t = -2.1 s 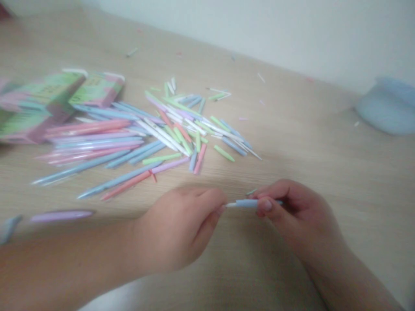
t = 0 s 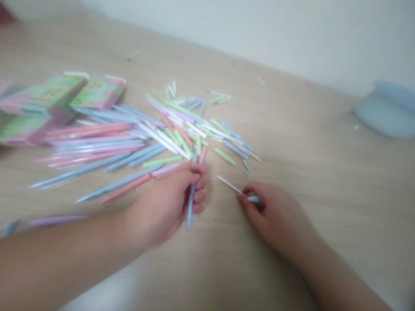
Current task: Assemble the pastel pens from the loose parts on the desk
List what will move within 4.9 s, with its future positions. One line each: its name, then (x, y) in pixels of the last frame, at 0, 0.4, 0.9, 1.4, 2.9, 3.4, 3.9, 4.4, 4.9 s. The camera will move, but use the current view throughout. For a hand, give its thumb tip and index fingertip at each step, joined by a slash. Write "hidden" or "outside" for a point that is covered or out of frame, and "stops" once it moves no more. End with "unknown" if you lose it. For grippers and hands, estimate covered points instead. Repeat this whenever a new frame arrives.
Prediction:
blue pen front barrel: (255, 200) (249, 215) (238, 283) (229, 278) (246, 214) (260, 224) (257, 227) (253, 228) (297, 280)
blue pen rear barrel: (191, 206) (195, 203) (198, 199) (201, 199) (208, 205) (211, 193) (211, 196) hidden hidden
white ink refill: (231, 186) (229, 191) (229, 198) (231, 208) (230, 200) (231, 201) (230, 205) (229, 209) (233, 189)
left hand: (203, 181)/(203, 175) (201, 182)/(203, 171) (198, 173)/(204, 165) (201, 184)/(206, 167) (206, 201)/(224, 221) (205, 202)/(210, 200) (205, 204)/(209, 202) (212, 208)/(209, 209) (213, 184)/(204, 203)
right hand: (243, 198)/(243, 200) (233, 209)/(230, 199) (225, 246)/(209, 235) (223, 246)/(203, 234) (248, 212)/(237, 211) (262, 216)/(251, 217) (263, 222)/(252, 224) (257, 223)/(247, 226) (261, 237)/(277, 264)

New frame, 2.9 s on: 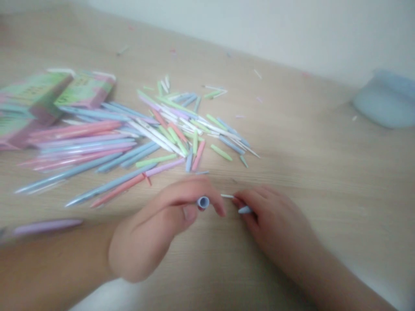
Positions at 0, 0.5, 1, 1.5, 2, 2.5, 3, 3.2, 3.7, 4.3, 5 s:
blue pen front barrel: (244, 210) (258, 220) (255, 223) (251, 224) (296, 276) (227, 246) (221, 245) (220, 245) (226, 256) (255, 259) (269, 212)
blue pen rear barrel: (203, 203) (208, 190) (208, 193) hidden hidden hidden hidden hidden hidden hidden hidden
white ink refill: (228, 196) (228, 198) (228, 201) (227, 206) (230, 185) (229, 189) (229, 183) (231, 186) (229, 190) (228, 196) (227, 201)
small metal spring: hidden hidden hidden hidden (218, 217) (218, 217) hidden hidden hidden (233, 244) (253, 208)
left hand: (200, 200)/(220, 219) (201, 200)/(207, 197) (201, 202)/(206, 200) (209, 206)/(206, 206) (208, 181)/(200, 201) (208, 180)/(201, 200) (203, 175)/(200, 198) (206, 178)/(202, 201) (207, 181)/(203, 200) (211, 187)/(202, 204) (213, 194)/(201, 209)
right hand: (246, 208)/(235, 207) (260, 212)/(249, 213) (261, 218)/(250, 220) (255, 218)/(245, 222) (259, 234)/(275, 261) (225, 232)/(218, 231) (215, 234)/(206, 226) (218, 229)/(213, 232) (225, 237)/(219, 232) (245, 250)/(239, 253) (261, 218)/(258, 221)

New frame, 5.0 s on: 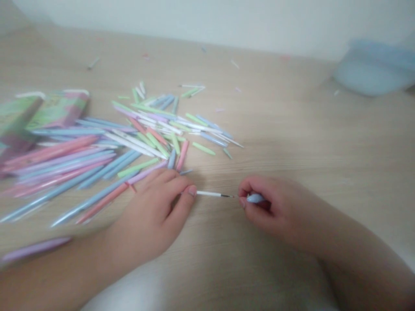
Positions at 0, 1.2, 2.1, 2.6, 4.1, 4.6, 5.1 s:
blue pen front barrel: (255, 199) (241, 206) (253, 175) (254, 183) (228, 193) (226, 202) (226, 200)
small metal spring: (237, 197) (228, 203) (227, 192) (225, 188) hidden hidden hidden
left hand: (197, 191)/(189, 207) (199, 196)/(193, 206) (195, 185)/(187, 204) (194, 184)/(186, 204) (200, 199)/(204, 200) (203, 206)/(208, 206) (202, 204)/(207, 203)
right hand: (248, 205)/(245, 208) (236, 208)/(233, 212) (253, 174)/(257, 171) (255, 183)/(256, 176) (231, 196)/(226, 177) (227, 201)/(221, 181) (229, 203)/(230, 208)

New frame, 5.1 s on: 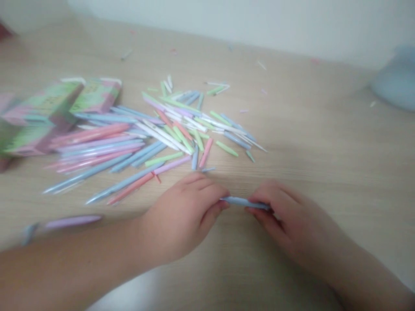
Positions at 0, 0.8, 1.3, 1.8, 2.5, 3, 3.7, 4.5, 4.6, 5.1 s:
blue pen front barrel: (248, 203) (249, 204) (252, 206) (241, 211) (225, 186) (219, 186) (265, 202) (279, 196) (278, 194) (279, 199)
left hand: (223, 203)/(227, 204) (225, 207)/(229, 207) (227, 208)/(228, 210) (230, 218)/(227, 220) (203, 163)/(218, 168) (204, 166)/(217, 172) (232, 190)/(224, 187) (223, 190)/(227, 176) (223, 191)/(228, 178) (229, 201)/(231, 187)
right hand: (251, 207)/(251, 212) (249, 215)/(248, 205) (250, 213)/(247, 212) (248, 214)/(244, 227) (245, 194)/(251, 220) (241, 203)/(241, 225) (303, 221)/(277, 204) (313, 197)/(275, 201) (307, 192)/(273, 199) (283, 191)/(268, 197)

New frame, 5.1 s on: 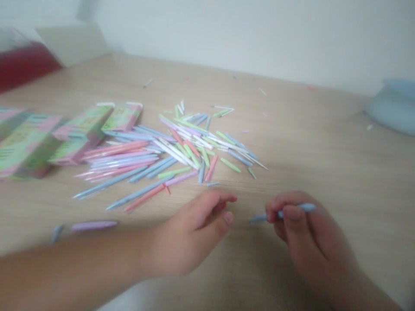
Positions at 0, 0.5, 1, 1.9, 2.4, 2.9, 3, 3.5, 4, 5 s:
blue pen front barrel: (278, 214) (267, 216) (258, 217) hidden hidden (303, 213) (302, 212) (267, 218) (268, 207) (260, 205)
left hand: (232, 214)/(234, 201) (239, 236)/(247, 208) (242, 242)/(252, 231) (240, 243)/(238, 203) (239, 246)/(242, 207) (239, 246)/(243, 209) (239, 247)/(244, 211) (232, 243)/(250, 223) (236, 238)/(245, 228) (240, 234)/(237, 227)
right hand: (281, 207)/(268, 213) (286, 191)/(275, 206) (276, 185)/(268, 193) unknown

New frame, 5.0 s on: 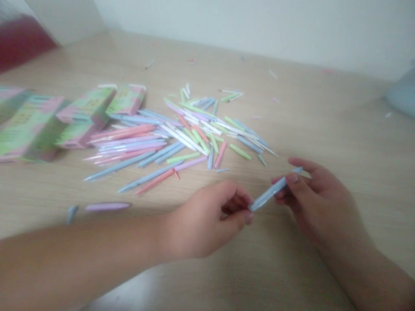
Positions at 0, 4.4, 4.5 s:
bunch of loose pastel pen parts: (211, 127) (232, 143) (230, 146)
right hand: (285, 172)/(290, 162) (202, 124)/(186, 115) (207, 130)/(192, 121)

